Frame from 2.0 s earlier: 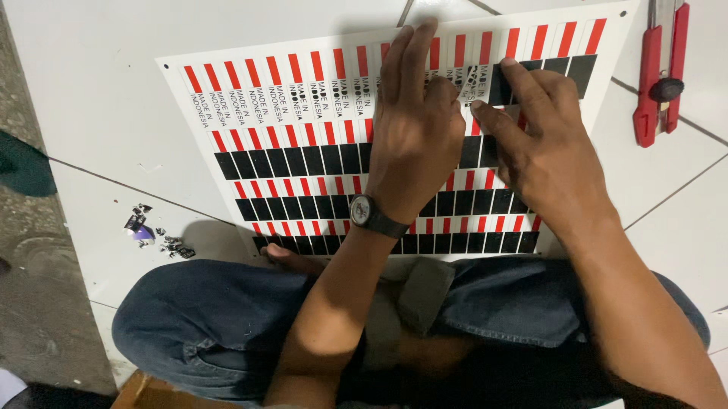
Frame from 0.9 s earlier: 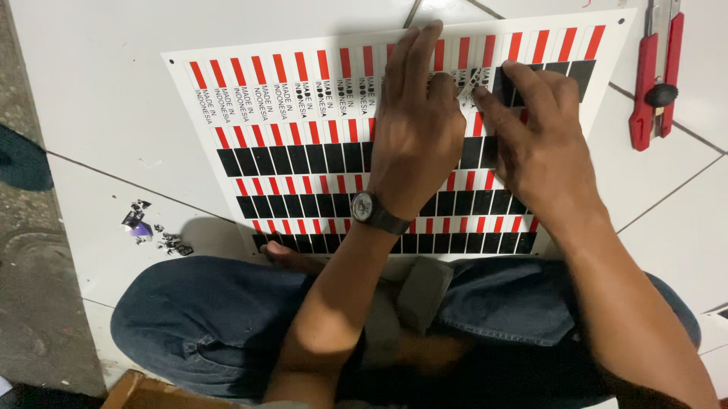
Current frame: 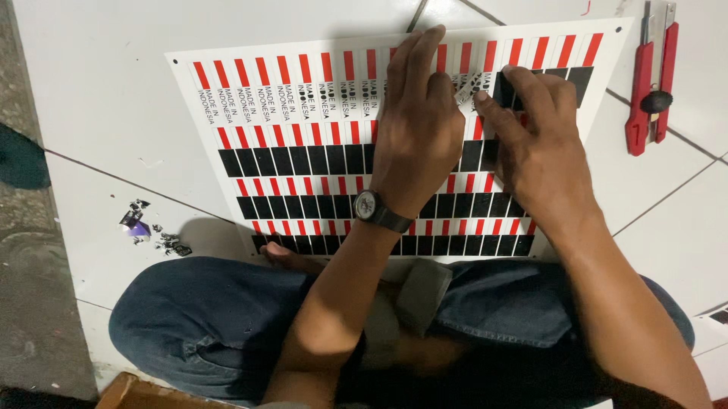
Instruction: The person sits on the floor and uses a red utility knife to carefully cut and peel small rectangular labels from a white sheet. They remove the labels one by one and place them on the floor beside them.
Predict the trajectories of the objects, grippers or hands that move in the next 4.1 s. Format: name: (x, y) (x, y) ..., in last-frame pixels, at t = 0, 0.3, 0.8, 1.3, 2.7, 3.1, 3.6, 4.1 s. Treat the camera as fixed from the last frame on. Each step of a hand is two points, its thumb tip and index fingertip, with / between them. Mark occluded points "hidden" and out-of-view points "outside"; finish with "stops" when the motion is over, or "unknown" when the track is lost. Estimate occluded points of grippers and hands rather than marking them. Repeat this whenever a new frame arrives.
left hand: (441, 90)/(448, 95) (441, 96)/(448, 96) (455, 91)/(454, 95) (468, 92)/(460, 90) (453, 80)/(451, 92) stops
right hand: (505, 117)/(484, 90) (512, 121)/(485, 95) (508, 122)/(482, 88) (507, 118)/(479, 86) (502, 107)/(487, 76) (506, 105)/(489, 76) (508, 114)/(492, 76) (506, 107)/(498, 71)

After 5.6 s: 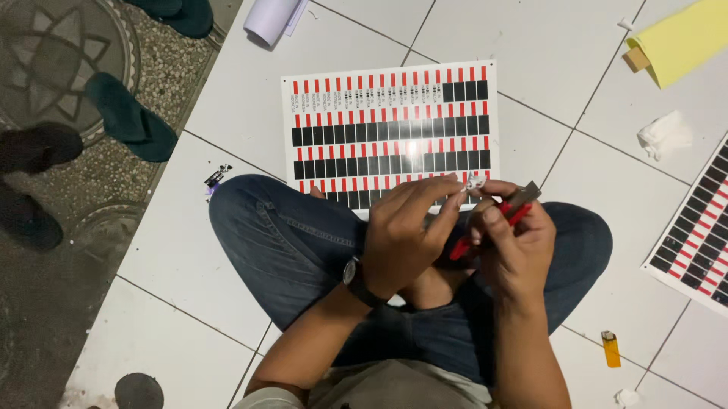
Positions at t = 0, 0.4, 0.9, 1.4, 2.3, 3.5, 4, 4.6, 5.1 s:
red utility knife: (500, 222) (516, 284) (511, 338) (499, 356) (497, 339) hidden (487, 348) (475, 334) (486, 303)
small black-and-white label scrap: (474, 183) (485, 269) (489, 313) (486, 347) (492, 328) (488, 335) (485, 329) (439, 298) (277, 177)
left hand: (464, 195)/(464, 185) (476, 293)/(470, 250) (478, 322)/(479, 321) (478, 354)/(477, 345) (482, 361)/(479, 349) (475, 366)/(475, 361) (471, 359)/(469, 348) (438, 293)/(435, 288) (278, 174)/(275, 160)
right hand: (487, 210)/(486, 192) (497, 271)/(493, 271) (526, 342)/(492, 284) (505, 370)/(516, 337) (513, 324)/(511, 314) (510, 327)/(506, 319) (508, 313)/(500, 311) (504, 300)/(486, 274) (514, 265)/(518, 257)

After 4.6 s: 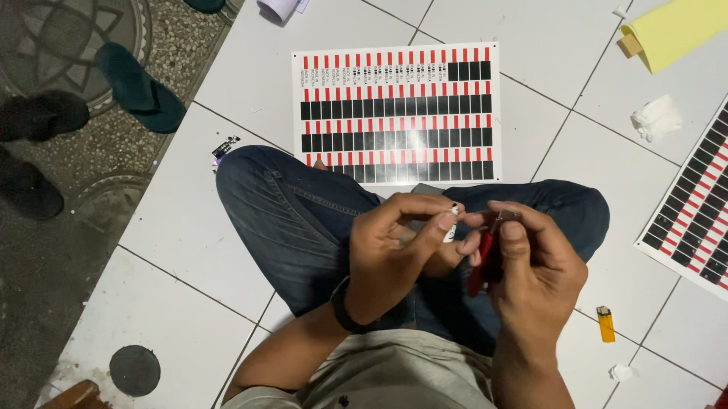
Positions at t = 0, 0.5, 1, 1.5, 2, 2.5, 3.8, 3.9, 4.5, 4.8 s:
red utility knife: (487, 252) (495, 243) (462, 208) (431, 197) (431, 202) (439, 206) (442, 212) (442, 215) (443, 242) (447, 263)
small black-and-white label scrap: (452, 222) (291, 124) (234, 121) (220, 154) (221, 153) stops
left hand: (452, 216)/(448, 213) (293, 120)/(290, 107) (231, 108)/(234, 106) (222, 165)/(223, 156) (224, 167)/(224, 158) (225, 167)/(224, 160) (227, 166)/(222, 154) (227, 166)/(221, 153) (451, 282)/(446, 274) (447, 304)/(448, 298)
right hand: (513, 222)/(494, 206) (518, 208)/(522, 204) (474, 173)/(476, 169) (437, 161)/(443, 158) (441, 173)/(442, 166) (447, 179)/(449, 165) (451, 183)/(457, 173) (453, 185)/(459, 176) (457, 214)/(463, 202) (463, 239)/(466, 228)

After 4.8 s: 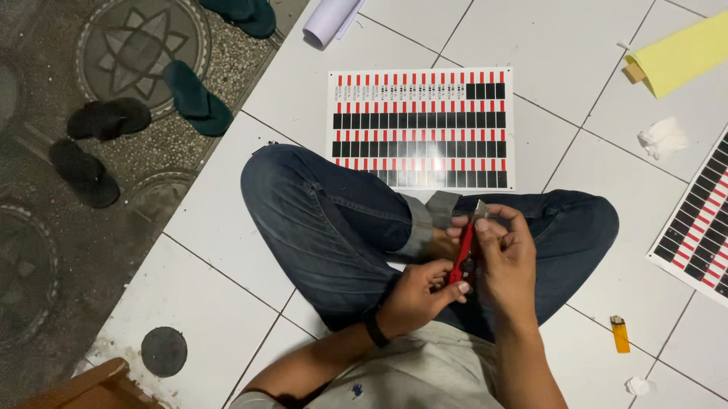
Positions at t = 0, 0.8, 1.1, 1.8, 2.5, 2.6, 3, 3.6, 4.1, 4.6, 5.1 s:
red utility knife: (466, 245) (504, 176) (518, 120) (480, 104) (473, 120) stops
left hand: (466, 286)/(466, 281) (468, 225)/(467, 205) (450, 135)/(445, 110) (454, 118)/(457, 82) (455, 99)/(455, 80) stops
right hand: (481, 219)/(484, 212) (506, 166)/(511, 157) (515, 101)/(516, 95) (483, 97)/(483, 93) (478, 114)/(481, 111) stops

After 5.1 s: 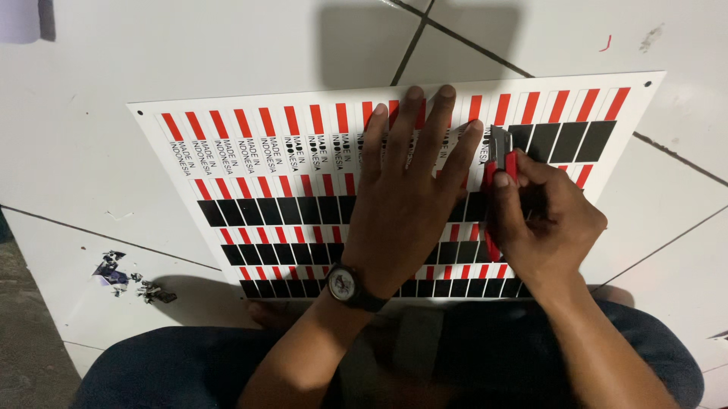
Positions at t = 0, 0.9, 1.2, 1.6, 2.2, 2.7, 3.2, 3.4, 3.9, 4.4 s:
red utility knife: (497, 184) (497, 184) (496, 182) (499, 184) (511, 184) (512, 185) (560, 170) (586, 157) (601, 141) (583, 126)
left hand: (469, 162)/(478, 122) (467, 162)/(483, 124) (458, 164)/(480, 127) (468, 165)/(485, 126) (460, 154)/(484, 119) (440, 157)/(490, 124) (457, 164)/(494, 108) (462, 173)/(475, 99) (425, 239)/(409, 142) (468, 229)/(434, 149)
right hand: (508, 174)/(517, 160) (507, 172)/(517, 159) (507, 173)/(515, 160) (510, 172)/(517, 161) (525, 163)/(533, 152) (526, 160)/(530, 152) (592, 143)/(588, 138) (626, 130)/(616, 124) (634, 118)/(632, 102) (581, 143)/(583, 106)

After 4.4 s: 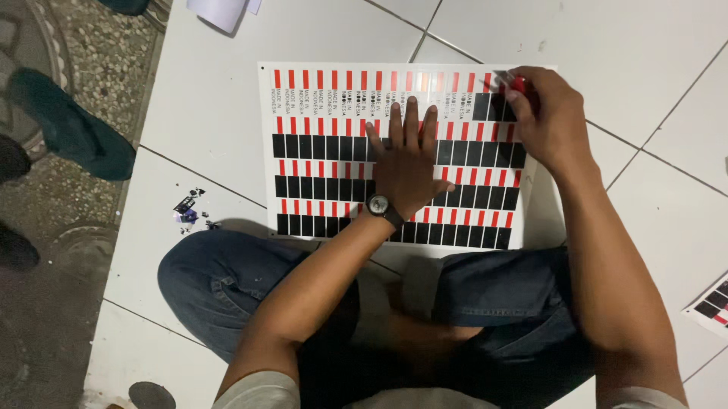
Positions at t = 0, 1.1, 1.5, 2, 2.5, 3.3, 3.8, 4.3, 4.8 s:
red utility knife: (514, 84) (478, 95) stops
left hand: (456, 189)/(433, 108) (448, 139)/(454, 82) (438, 128)/(453, 86) (439, 123)/(452, 84) (436, 120)/(453, 85) (438, 117)/(452, 86) (441, 124)/(453, 84) (438, 114)/(452, 82) (444, 133)/(453, 84)
right hand: (514, 92)/(513, 75) (483, 99)/(482, 88) stops

